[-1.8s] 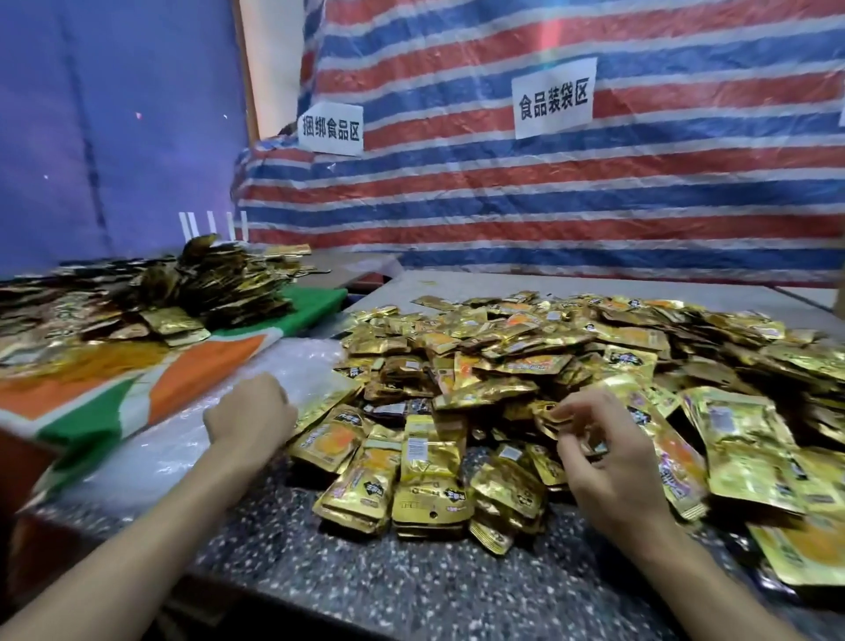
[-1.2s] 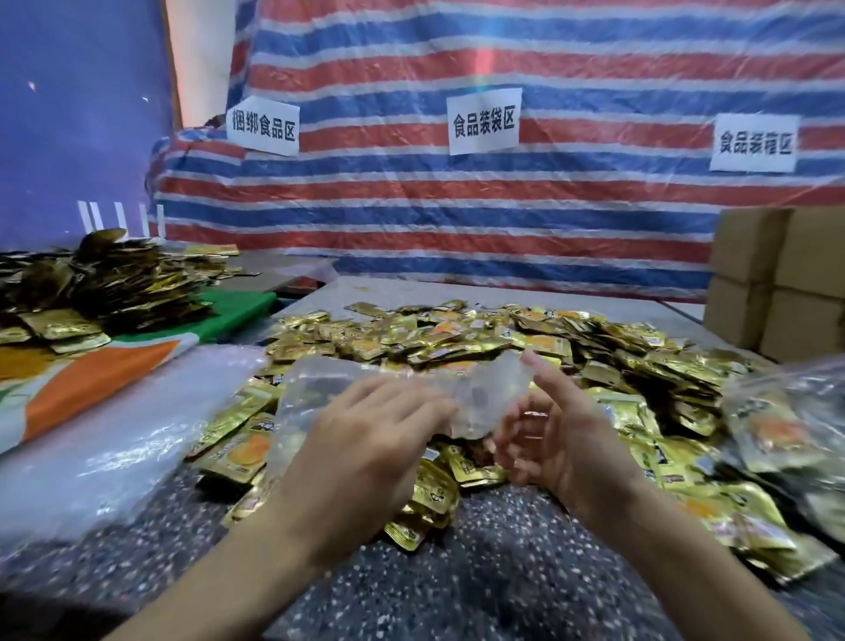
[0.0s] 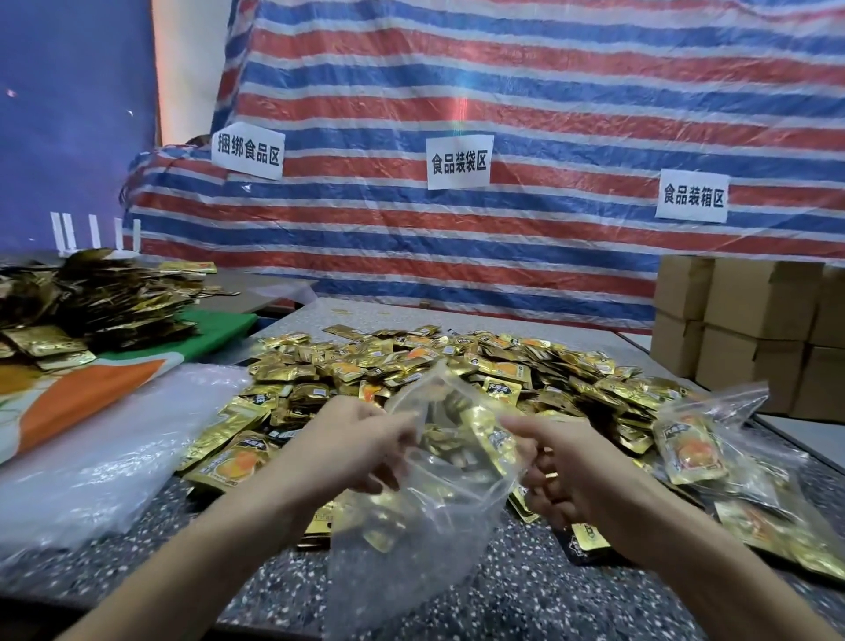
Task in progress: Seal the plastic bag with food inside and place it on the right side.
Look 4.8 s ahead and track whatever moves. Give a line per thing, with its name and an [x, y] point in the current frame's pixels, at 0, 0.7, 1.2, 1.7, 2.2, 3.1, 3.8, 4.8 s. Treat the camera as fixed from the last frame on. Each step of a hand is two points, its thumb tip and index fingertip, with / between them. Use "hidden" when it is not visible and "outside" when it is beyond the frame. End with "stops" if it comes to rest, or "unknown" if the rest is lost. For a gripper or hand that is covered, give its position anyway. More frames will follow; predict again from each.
clear zip bag: [420, 496] [381, 484] [392, 493] [432, 498] [438, 496] [457, 509] [473, 476] [492, 475]
bundle of gold snack packets: [508, 456] [512, 468] [538, 373] [499, 377] [515, 374] [468, 535] [512, 521] [516, 532]
bundle of gold snack packets: [595, 499] [595, 499] [595, 499] [595, 499] [595, 499] [595, 499] [595, 499] [617, 490]
left hand: [419, 436]/[415, 468] [411, 435]/[396, 452] [422, 448]/[397, 453] [441, 478]/[437, 463] [455, 501]/[452, 478] [524, 427]/[501, 417] [417, 399]/[482, 385] [438, 396]/[500, 371]
right hand: [493, 418]/[523, 465] [493, 455]/[515, 441] [556, 350]/[532, 354] [525, 369]/[513, 370] [535, 366]/[512, 369] [525, 467]/[495, 416] [564, 364]/[528, 358] [611, 465]/[599, 459]

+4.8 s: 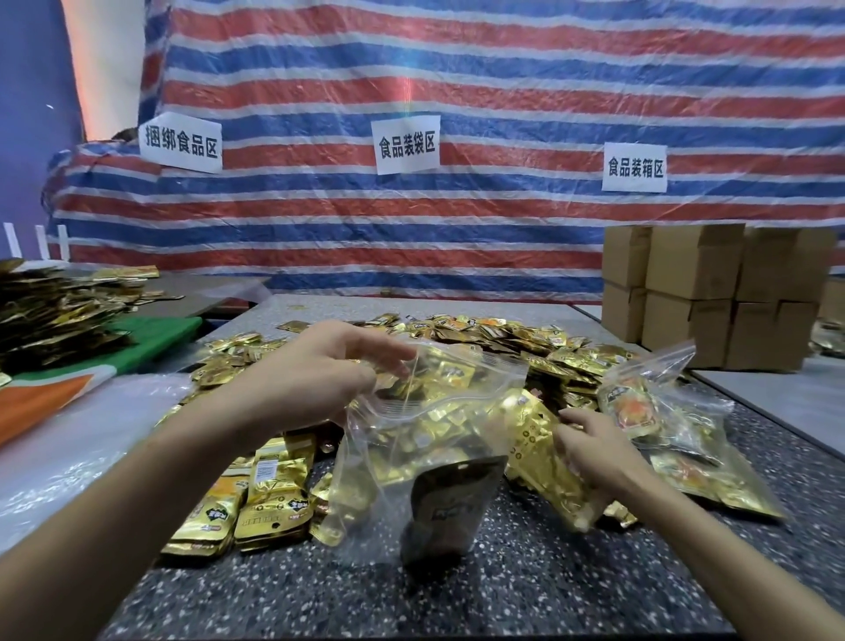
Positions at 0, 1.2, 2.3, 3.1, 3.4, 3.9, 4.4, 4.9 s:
clear zip bag: [422, 456] [378, 463] [357, 441] [352, 448] [335, 436] [219, 452] [226, 456] [285, 442]
bundle of gold snack packets: [449, 509] [398, 512] [386, 488] [387, 503] [366, 485] [258, 496] [261, 502] [314, 493]
bundle of gold snack packets: [548, 456] [423, 319] [366, 470] [365, 465] [355, 448] [330, 451] [329, 449] [363, 440]
left hand: [365, 384]/[425, 353] [356, 393]/[418, 375] [339, 396]/[348, 393] [315, 351]/[320, 355] [330, 349]/[335, 354] [337, 355]/[338, 355] stops
right hand: [551, 433]/[541, 429] [449, 380]/[433, 333] [475, 385]/[470, 372] [477, 365]/[474, 373] [444, 350]/[456, 331] [323, 352]/[326, 350] [340, 359]/[341, 362] [387, 365]/[400, 371]

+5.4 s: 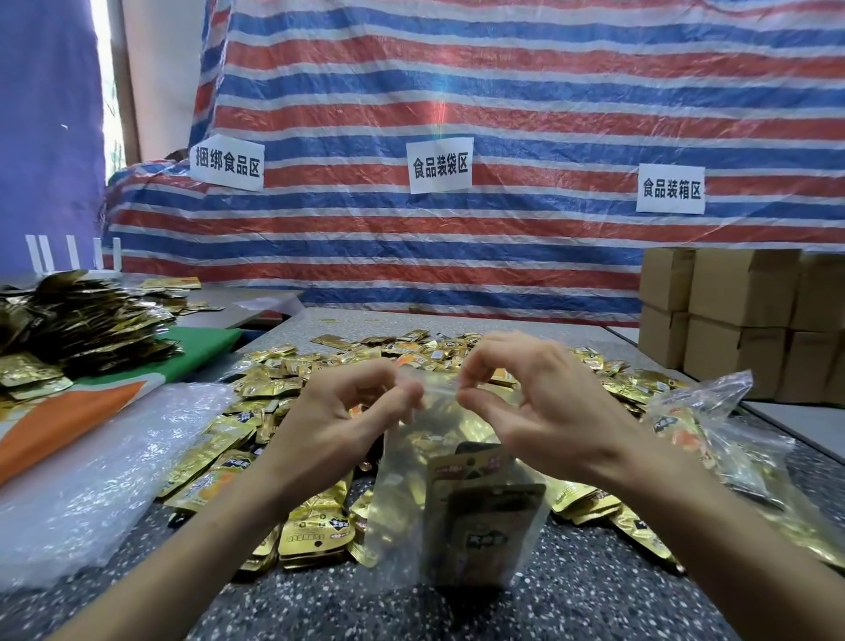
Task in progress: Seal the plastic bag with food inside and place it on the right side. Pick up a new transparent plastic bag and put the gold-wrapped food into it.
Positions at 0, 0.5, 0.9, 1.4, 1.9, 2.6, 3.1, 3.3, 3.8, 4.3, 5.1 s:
clear zip bag: [456, 482] [459, 487] [474, 480] [511, 479] [529, 478] [675, 384] [684, 403] [662, 431] stops
bundle of gold snack packets: [488, 535] [485, 538] [496, 534] [515, 532] [510, 531] [705, 407] [679, 440] [669, 453] stops
bundle of gold snack packets: [459, 473] [461, 474] [471, 468] [482, 464] [486, 461] hidden hidden hidden hidden hidden hidden
clear zip bag with red line: hidden hidden hidden hidden hidden hidden hidden hidden hidden [145, 445] [421, 481]
left hand: [416, 385]/[425, 408] [385, 385]/[397, 408] [390, 375]/[404, 395] [392, 373]/[411, 388] [408, 369]/[428, 383] [612, 433]/[610, 391] [528, 427]/[538, 404] [481, 419]/[490, 394] [234, 433]/[224, 420] [151, 479]/[150, 483] [468, 513]/[478, 505]
right hand: [455, 395]/[461, 400] [489, 404]/[497, 408] [541, 406]/[541, 407] [565, 411]/[574, 413] [497, 593]/[487, 502] [681, 402]/[690, 404] [637, 420]/[689, 389] [520, 399]/[526, 375] [455, 465]/[449, 449] [462, 468]/[456, 452] [469, 451]/[469, 484]

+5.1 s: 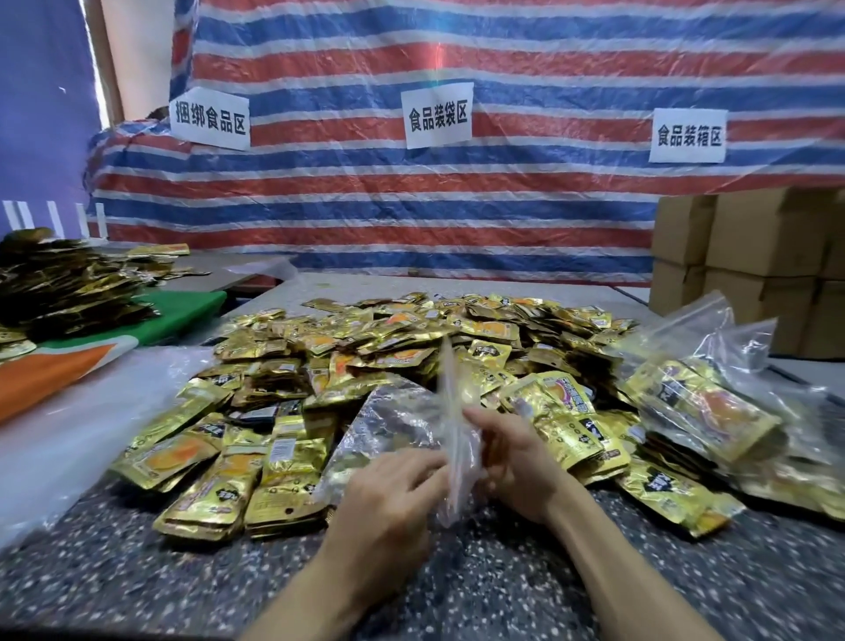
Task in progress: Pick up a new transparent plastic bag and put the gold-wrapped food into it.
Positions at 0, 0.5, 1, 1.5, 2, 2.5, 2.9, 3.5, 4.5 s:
clear zip bag with red line: [403, 443] [420, 462] [420, 477] [454, 471] [439, 433] [439, 473] [439, 478] [477, 449] [471, 449]
bundle of gold snack packets: [557, 420] [557, 420] [557, 420] [557, 420] [551, 388] [622, 266] [517, 369] [441, 515] [436, 515]
bundle of gold and black snack packets: [605, 449] [605, 449] [605, 449] [605, 449] [605, 449] [605, 449] [605, 449] [605, 449] [589, 384]
left hand: [454, 476]/[466, 468] [415, 437]/[428, 468] [434, 472]/[411, 488] [411, 443]/[397, 464] [437, 395]/[412, 399] [456, 426]/[435, 419] [462, 358]/[447, 392] [400, 316]/[419, 313] [402, 349]/[469, 341]
right hand: [456, 409]/[459, 446] [434, 454]/[462, 469] [424, 459]/[442, 480] [527, 373]/[543, 416] [520, 420]/[556, 404] [607, 291]/[605, 263] [530, 421]/[497, 381] [547, 293]/[508, 299] [595, 404]/[594, 415]

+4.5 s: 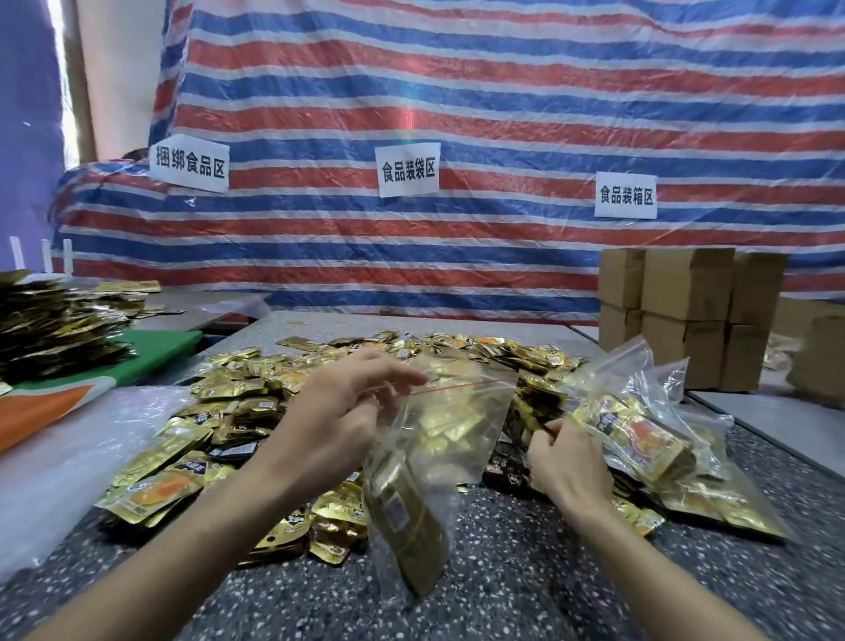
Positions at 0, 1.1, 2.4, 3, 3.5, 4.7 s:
clear zip bag with red line: [433, 469] [434, 474] [421, 501] [419, 490] [453, 471] [443, 477]
bundle of gold snack packets: [405, 522] [428, 528] [422, 535] [421, 546] hidden [391, 524]
bundle of gold and black snack packets: [539, 416] [508, 312] [438, 343] [422, 398] [447, 512] [441, 510]
left hand: [378, 389]/[430, 383] [415, 426]/[425, 372] [418, 388]/[442, 376] [382, 407]/[411, 383] [399, 405]/[377, 392] [390, 386]/[388, 380]
right hand: [541, 433]/[540, 443] [486, 356]/[478, 349] [438, 335]/[426, 327] [478, 397]/[462, 362] [505, 342]/[494, 333] [481, 384]/[463, 344]

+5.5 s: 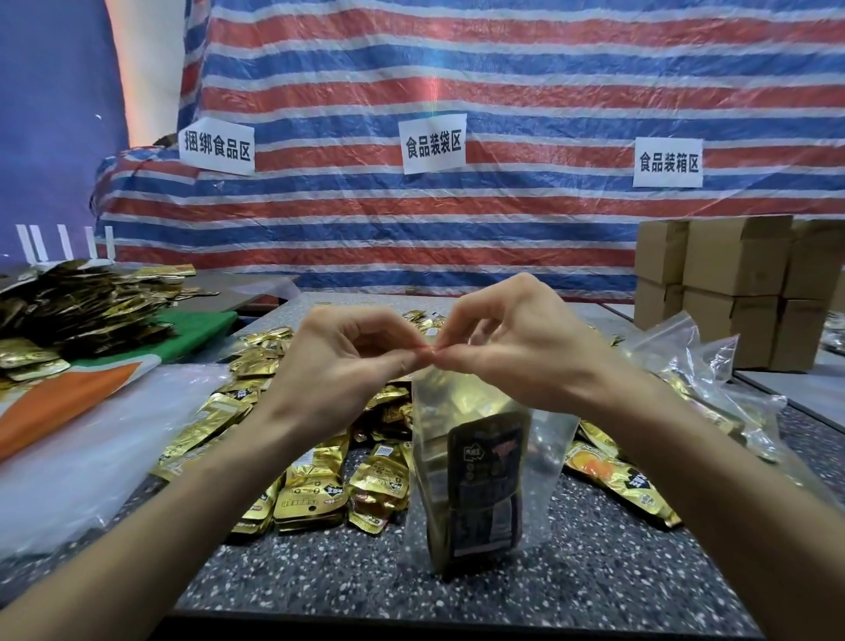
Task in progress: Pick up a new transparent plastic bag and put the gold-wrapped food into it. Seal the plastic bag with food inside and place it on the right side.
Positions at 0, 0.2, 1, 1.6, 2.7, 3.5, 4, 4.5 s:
clear zip bag with red line: [482, 463] [486, 461] [501, 454] [520, 452] [701, 351] [683, 377] [679, 379] [662, 406]
bundle of gold and black snack packets: [485, 489] [483, 492] [494, 488] [511, 487] [696, 367] [670, 389] [666, 402] [662, 415]
left hand: [429, 363]/[436, 351] [433, 354]/[434, 348] [409, 347]/[409, 341] [418, 345]/[420, 338] [450, 406]/[454, 391] [379, 428]/[388, 425] [375, 417]/[384, 417] [334, 411]/[339, 409]
right hand: [426, 350]/[436, 358] [439, 353]/[449, 357] [546, 358]/[552, 365] [594, 362]/[604, 376] [681, 388]/[729, 371] [622, 429]/[653, 394] [575, 377]/[576, 336] [492, 382]/[490, 365]

